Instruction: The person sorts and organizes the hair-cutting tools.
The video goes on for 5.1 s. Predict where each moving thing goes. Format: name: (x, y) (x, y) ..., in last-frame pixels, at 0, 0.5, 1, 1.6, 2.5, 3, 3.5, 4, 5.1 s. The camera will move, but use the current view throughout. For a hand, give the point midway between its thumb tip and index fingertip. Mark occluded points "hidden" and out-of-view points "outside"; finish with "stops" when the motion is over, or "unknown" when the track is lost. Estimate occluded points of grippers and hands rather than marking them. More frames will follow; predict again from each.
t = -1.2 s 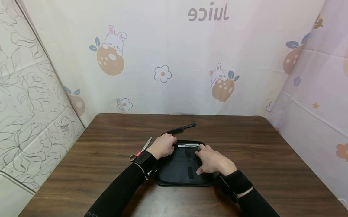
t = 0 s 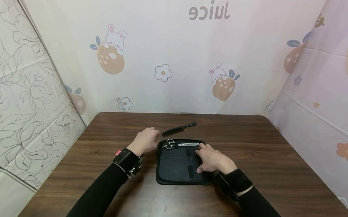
silver pointed hair scissors: (144, 149) (144, 149) (143, 149) (143, 149) (144, 149) (151, 144) (159, 140) (163, 136) (169, 134)
left hand: (163, 140) (152, 143) (148, 150) (147, 151) (149, 152) (154, 148) (163, 143) (167, 140) (174, 136)

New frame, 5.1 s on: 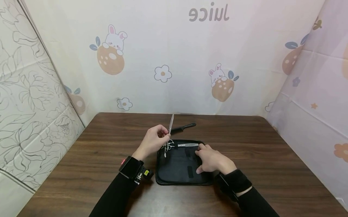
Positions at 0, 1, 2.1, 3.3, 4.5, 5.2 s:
silver pointed hair scissors: (169, 135) (174, 136) (178, 137) (184, 139) stops
left hand: (174, 136) (179, 137) (183, 138) (189, 141) stops
right hand: (201, 164) (201, 164) (199, 151) (192, 132) stops

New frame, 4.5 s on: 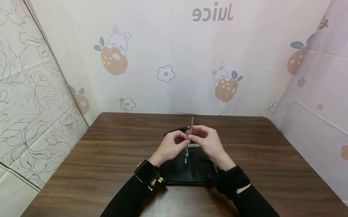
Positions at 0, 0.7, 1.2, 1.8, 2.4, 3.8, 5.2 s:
silver pointed hair scissors: (189, 139) (190, 138) (192, 138) (190, 141) (190, 142) (199, 143) (207, 148)
left hand: (194, 142) (194, 141) (185, 137) (179, 146) (172, 147) (181, 155) (182, 156)
right hand: (194, 133) (195, 132) (196, 132) (193, 136) (192, 138) (198, 141) (208, 148)

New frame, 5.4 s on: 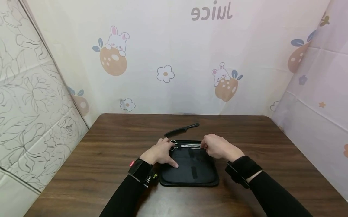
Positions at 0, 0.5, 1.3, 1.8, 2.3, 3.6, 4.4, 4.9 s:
silver pointed hair scissors: (209, 149) (211, 151) (210, 151) (209, 152) (205, 152) (202, 152) stops
right hand: (210, 149) (212, 151) (211, 152) (209, 152) (206, 152) (203, 152) stops

